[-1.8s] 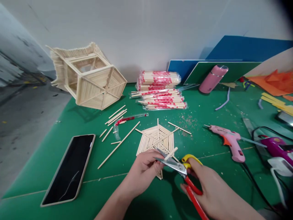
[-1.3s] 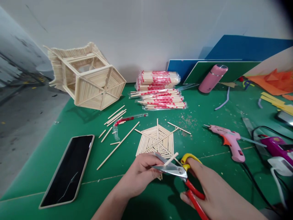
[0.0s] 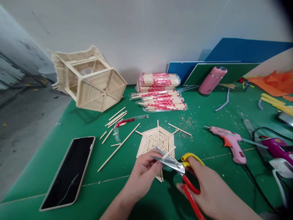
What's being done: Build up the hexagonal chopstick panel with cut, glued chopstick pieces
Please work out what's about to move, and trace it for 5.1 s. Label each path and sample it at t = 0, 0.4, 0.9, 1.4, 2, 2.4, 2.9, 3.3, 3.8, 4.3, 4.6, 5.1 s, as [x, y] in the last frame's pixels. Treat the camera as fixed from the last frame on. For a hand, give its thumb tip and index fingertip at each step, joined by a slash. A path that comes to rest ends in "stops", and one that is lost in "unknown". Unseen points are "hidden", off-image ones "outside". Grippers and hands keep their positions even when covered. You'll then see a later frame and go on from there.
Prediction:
scissors with red and yellow handles: [184, 171] [185, 175] [185, 172] [186, 176] [186, 174] [186, 174] [185, 170] [197, 142] stops
short chopstick piece: [168, 154] [169, 159] [170, 156] [169, 159] [170, 159] [170, 156] [169, 156] [151, 143] [166, 164] [168, 159] [161, 172] [160, 168]
left hand: [165, 162]/[167, 165] [166, 170]/[167, 170] [166, 164]/[166, 165] [165, 171]/[164, 169] [166, 170]/[165, 167] [166, 165]/[165, 165] [160, 163]/[159, 161] [152, 147]/[153, 151] [167, 165]/[169, 174] [130, 161]/[124, 171] [153, 177]/[160, 173] [152, 173]/[157, 172]
right hand: [182, 184]/[186, 173] [183, 194]/[184, 172] [185, 185]/[186, 176] [182, 193]/[185, 178] [182, 193]/[185, 172] [183, 186]/[186, 177] [186, 189]/[184, 162] [196, 151]/[202, 141] [172, 166]/[164, 164] [176, 161]/[169, 159] [167, 173]/[162, 176] [166, 170]/[162, 174]

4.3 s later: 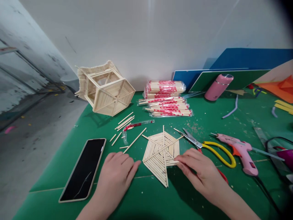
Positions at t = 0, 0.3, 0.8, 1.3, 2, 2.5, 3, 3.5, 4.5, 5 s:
short chopstick piece: [173, 163] [166, 175] [166, 172] [166, 164] [165, 163] [163, 154] [164, 152] [168, 167] [167, 198] [168, 217]
left hand: [138, 162]/[132, 172] [159, 178]/[165, 176] [158, 176]/[162, 176] [161, 169]/[164, 171] [155, 170]/[158, 175] [153, 161]/[157, 166] [159, 157]/[159, 164] [168, 171]/[169, 171] [159, 199]/[159, 209] unknown
right hand: [181, 165]/[174, 163] [172, 176]/[168, 179] [171, 174]/[168, 178] [170, 167]/[168, 173] [168, 164]/[170, 171] [167, 156]/[170, 164] [171, 155]/[174, 164] [176, 169]/[176, 178] [171, 199]/[178, 206] [168, 211]/[182, 218]

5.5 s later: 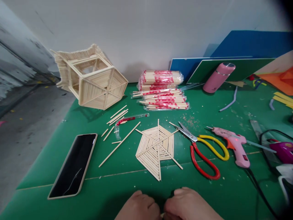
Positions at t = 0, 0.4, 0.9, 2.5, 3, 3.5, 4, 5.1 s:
short chopstick piece: [162, 216] [163, 184] [159, 162] [174, 215] outside [176, 219] [159, 181] [168, 188]
tiny chopstick offcut: hidden hidden hidden hidden hidden [205, 218] [182, 169] [177, 194]
right hand: [163, 216]/outside [170, 186]/[171, 200] [171, 171]/[168, 172] [176, 213]/outside unknown

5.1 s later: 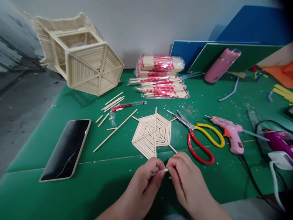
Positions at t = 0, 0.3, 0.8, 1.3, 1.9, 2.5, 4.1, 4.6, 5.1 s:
scissors with red and yellow handles: [193, 128] [193, 128] [193, 128] [193, 128] [179, 156] [173, 165] [188, 117] stops
short chopstick piece: [163, 170] [161, 161] [158, 151] [150, 150] [149, 147] [144, 151] [158, 156] [150, 153] [159, 147]
left hand: [165, 171]/[164, 182] [162, 163]/[166, 166] [158, 153]/[161, 155] [154, 150]/[156, 151] [150, 147]/[151, 149] [150, 153]/[149, 153] [155, 160]/[160, 158] [151, 153]/[154, 145] [149, 151]/[154, 148]
right hand: [172, 168]/[168, 173] [191, 148]/[189, 152] [199, 139]/[199, 131] [205, 136]/[204, 131] [181, 177]/[180, 149] [177, 182]/[172, 159] [191, 127]/[197, 118] [158, 156]/[152, 153] [167, 149]/[165, 149]

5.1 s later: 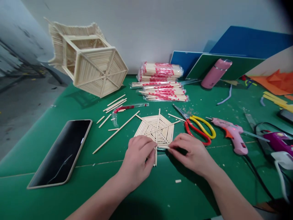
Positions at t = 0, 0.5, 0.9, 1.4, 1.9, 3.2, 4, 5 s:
short chopstick piece: [163, 147] [162, 148] [163, 147] [163, 148] [163, 148] [165, 162] stops
pink hot glue gun: [232, 131] [232, 131] [232, 131] [232, 131] [232, 131] [249, 122] [200, 155] [198, 155]
left hand: [154, 150]/[159, 147] [155, 153]/[160, 153] [154, 157]/[161, 152] [156, 157]/[163, 149] [158, 157]/[162, 148] [159, 164]/[163, 161] [158, 165]/[162, 162] [157, 167]/[161, 162]
right hand: [172, 149]/[169, 149] [171, 147]/[168, 151] [169, 146]/[165, 146] [172, 147]/[168, 149] [171, 145]/[168, 150] [237, 133]/[239, 130] [199, 171]/[199, 169] [198, 172]/[193, 162]

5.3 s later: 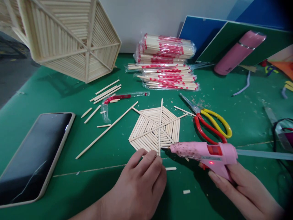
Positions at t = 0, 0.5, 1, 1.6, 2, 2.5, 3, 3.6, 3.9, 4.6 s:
pink hot glue gun: [211, 156] [210, 157] [210, 156] [213, 157] [215, 159] [219, 159] [223, 160] [229, 161] stops
right hand: [211, 179]/[204, 168] [211, 179]/[205, 167] [210, 178]/[203, 165] [213, 180]/[207, 167] [215, 180]/[209, 168] [218, 181]/[212, 172] [222, 183]/[215, 169] [228, 186]/[221, 167] [229, 188]/[221, 169] [228, 186]/[220, 168]

